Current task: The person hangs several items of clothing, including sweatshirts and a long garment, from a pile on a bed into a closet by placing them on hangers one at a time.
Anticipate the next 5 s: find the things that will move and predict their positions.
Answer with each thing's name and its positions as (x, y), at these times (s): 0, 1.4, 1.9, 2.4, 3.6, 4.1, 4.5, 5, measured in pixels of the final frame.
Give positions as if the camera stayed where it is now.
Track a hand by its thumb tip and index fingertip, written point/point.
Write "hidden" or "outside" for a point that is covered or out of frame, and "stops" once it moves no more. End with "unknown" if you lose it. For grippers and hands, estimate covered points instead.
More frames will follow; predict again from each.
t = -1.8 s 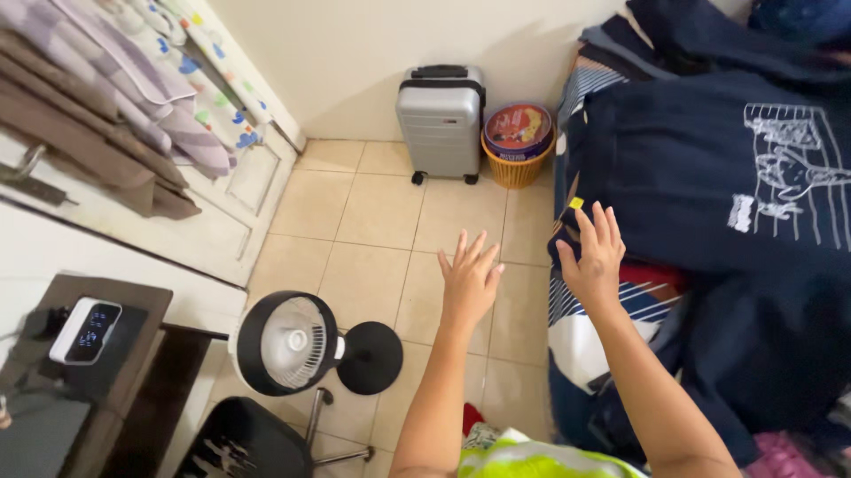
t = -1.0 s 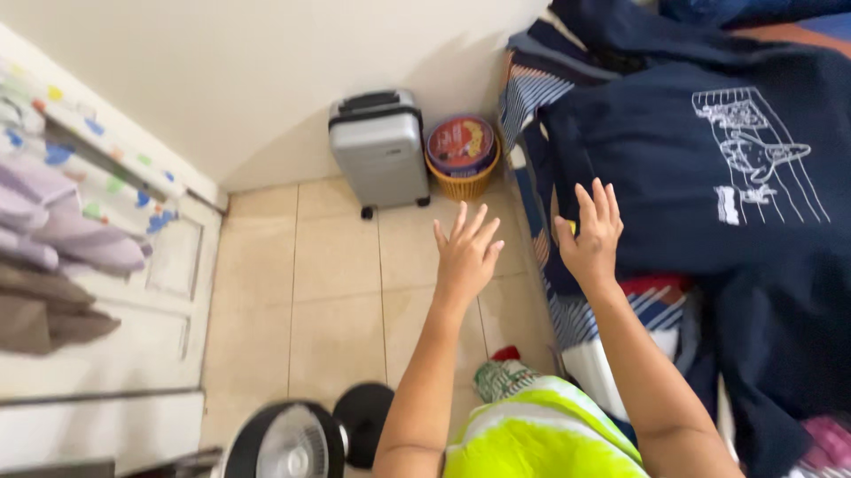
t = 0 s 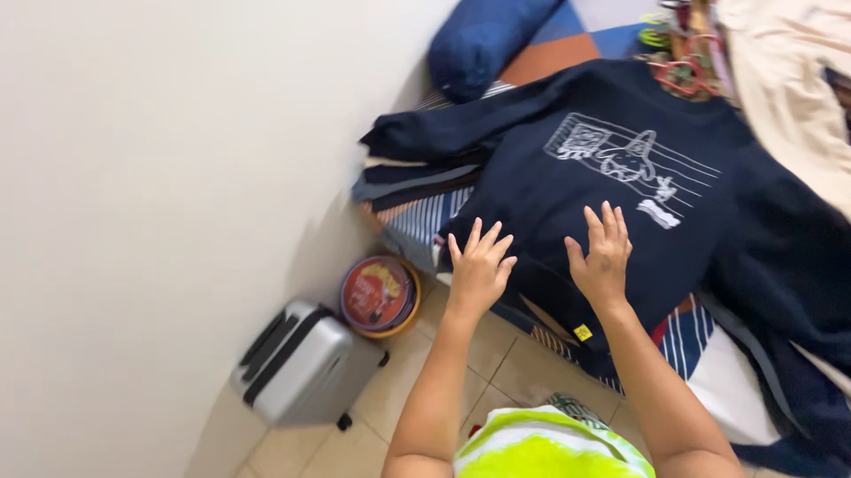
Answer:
navy cartoon-print sweatshirt on red hanger: (614, 193) (614, 193) (614, 193) (592, 192) (739, 409) outside outside outside
left hand: (514, 260)/(511, 238) (600, 159)/(607, 142) (587, 160)/(586, 130) (587, 153)/(585, 145) outside outside outside outside
right hand: (569, 242)/(588, 212) (657, 185)/(681, 168) (638, 199)/(703, 171) (675, 212)/(687, 203) outside outside outside outside

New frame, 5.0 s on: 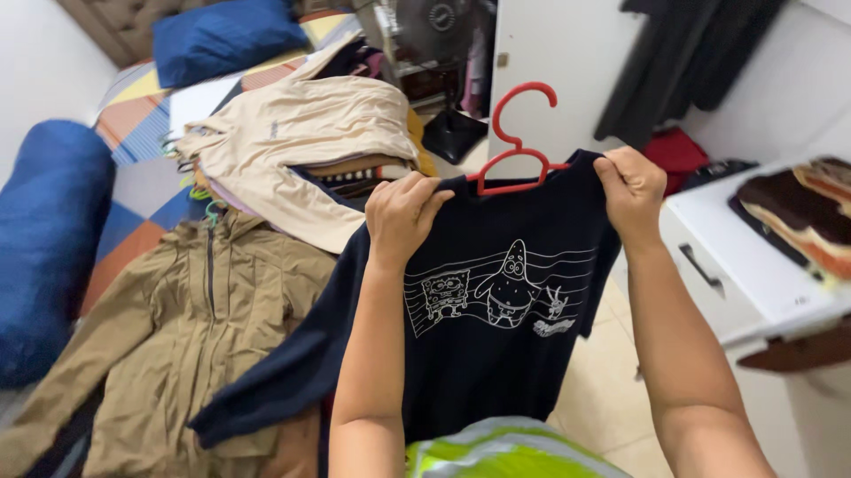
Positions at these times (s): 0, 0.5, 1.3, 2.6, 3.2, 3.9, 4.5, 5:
navy cartoon-print sweatshirt on red hanger: (489, 319) (491, 271) (483, 248) (636, 60) (758, 81) outside outside outside
left hand: (452, 189)/(435, 183) (421, 175)/(405, 180) (400, 147)/(391, 143) (604, 8)/(601, 5) outside outside outside outside
right hand: (597, 159)/(597, 162) (541, 134)/(535, 122) (488, 118)/(489, 113) (738, 46)/(747, 48) outside outside unknown

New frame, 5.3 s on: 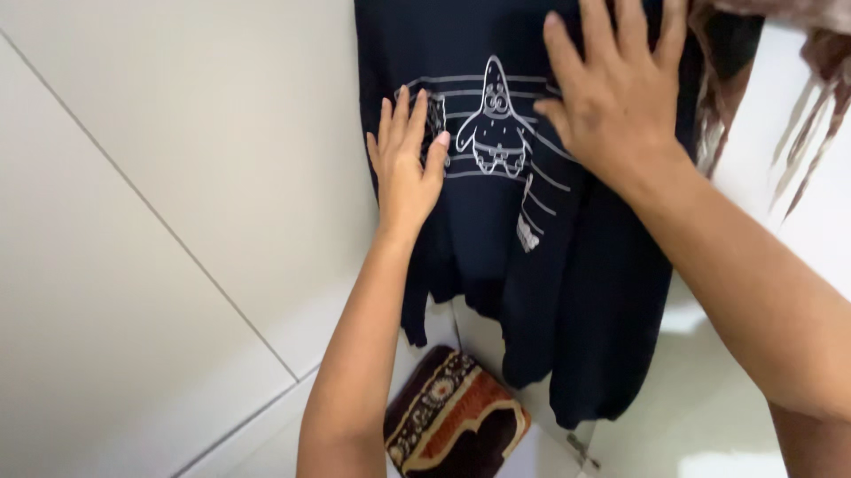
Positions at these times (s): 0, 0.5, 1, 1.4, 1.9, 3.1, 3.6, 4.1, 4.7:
left hand: (443, 135)/(423, 96) (464, 313)/(443, 279) outside/(447, 468) outside outside unknown
right hand: (553, 104)/(569, 37) (500, 320)/(495, 272) (517, 429)/(512, 384) outside outside unknown

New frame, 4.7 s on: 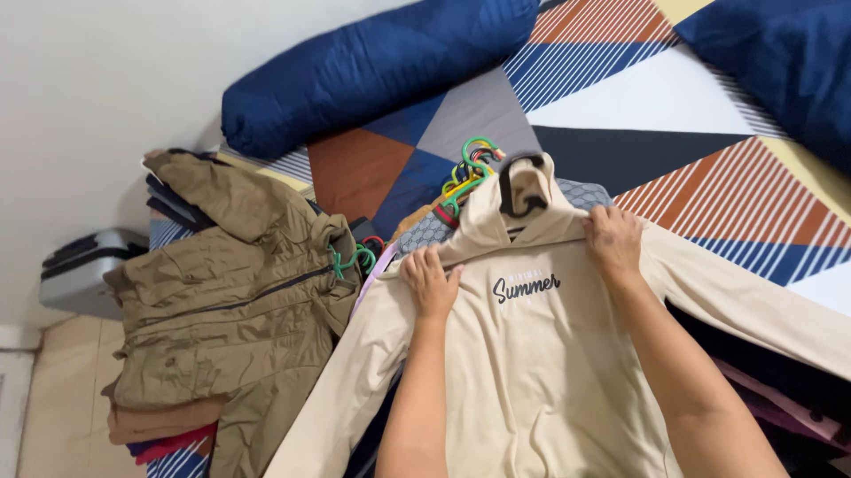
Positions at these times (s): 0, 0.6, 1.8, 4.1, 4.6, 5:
cream Summer hoodie on dark hanger: (532, 345) (581, 436) outside hidden hidden hidden
left hand: (458, 268)/(437, 245) (491, 340)/(495, 328) outside unknown
right hand: (584, 222)/(593, 219) (740, 402)/(759, 412) outside unknown

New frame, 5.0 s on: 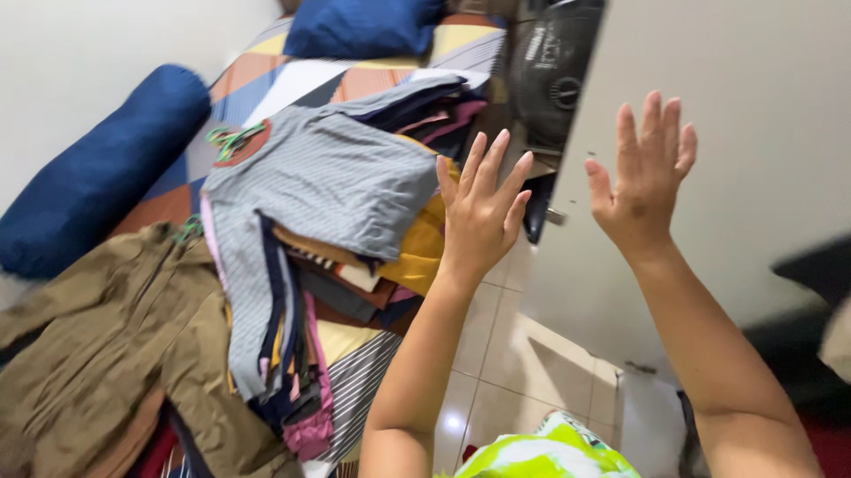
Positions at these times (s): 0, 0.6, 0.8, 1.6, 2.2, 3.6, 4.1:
grey patterned red-collared sweater on green hanger: (326, 179) (326, 179) (326, 179) (326, 179) (326, 179) (402, 138) (436, 156)
left hand: (526, 194)/(529, 159) (380, 211)/(365, 185) (352, 211)/(334, 188) (301, 189)/(282, 177) (271, 174)/(241, 168) (344, 113)/(328, 87) (375, 130)/(371, 101)
right hand: (590, 164)/(626, 110) (416, 164)/(412, 125) (391, 161)/(385, 125) (327, 141)/(314, 118) (313, 128)/(298, 109) (459, 82)/(469, 70) (531, 120)/(542, 97)

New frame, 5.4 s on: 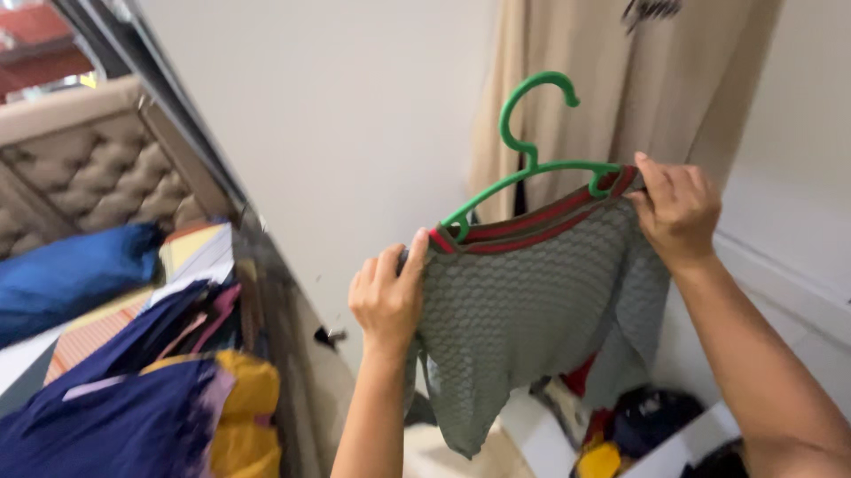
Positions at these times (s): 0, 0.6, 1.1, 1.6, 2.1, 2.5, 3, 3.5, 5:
grey patterned red-collared sweater on green hanger: (532, 312) (602, 110) (631, 80) (585, 156) (570, 257) hidden hidden hidden hidden
indigo fringed sweater on black hanger: (113, 425) (113, 425) (113, 425) (113, 425) (113, 425) (113, 425) (113, 425) (113, 425) outside
left hand: (415, 254)/(421, 230) outside outside (512, 72)/(494, 47) (381, 307)/(357, 270) (247, 454)/(220, 435) outside outside outside
right hand: (624, 187)/(640, 156) outside unknown

